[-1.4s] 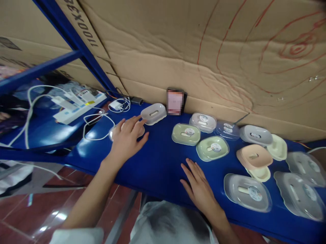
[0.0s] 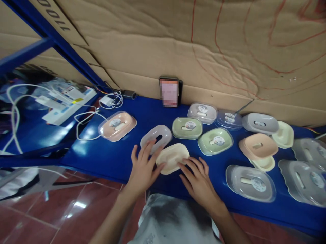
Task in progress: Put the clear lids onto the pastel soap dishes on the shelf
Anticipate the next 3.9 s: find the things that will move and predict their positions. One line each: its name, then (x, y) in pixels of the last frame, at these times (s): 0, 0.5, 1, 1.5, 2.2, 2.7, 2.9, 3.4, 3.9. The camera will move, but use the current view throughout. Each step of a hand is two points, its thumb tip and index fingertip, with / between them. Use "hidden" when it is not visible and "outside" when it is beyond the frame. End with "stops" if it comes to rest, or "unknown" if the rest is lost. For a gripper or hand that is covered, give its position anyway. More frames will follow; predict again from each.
lavender slotted soap dish: (156, 139) (177, 156) (172, 159) (175, 160) (172, 157) (172, 154) (172, 153) (180, 163) (197, 165)
clear lid with round sticker: (229, 119) (229, 119) (229, 119) (229, 119) (229, 119) (229, 119) (229, 119) (230, 120) (229, 143)
left hand: (162, 159)/(164, 145) (169, 172)/(175, 165) (170, 174)/(173, 168) (168, 173)/(173, 168) (168, 168)/(171, 163) (167, 165)/(170, 159) (168, 165)/(170, 159) (172, 175)/(176, 165) (187, 179)/(189, 152)
right hand: (183, 173)/(177, 164) (186, 172)/(185, 159) (192, 172)/(177, 162) (258, 180)/(251, 165) (294, 159)/(295, 148) unknown

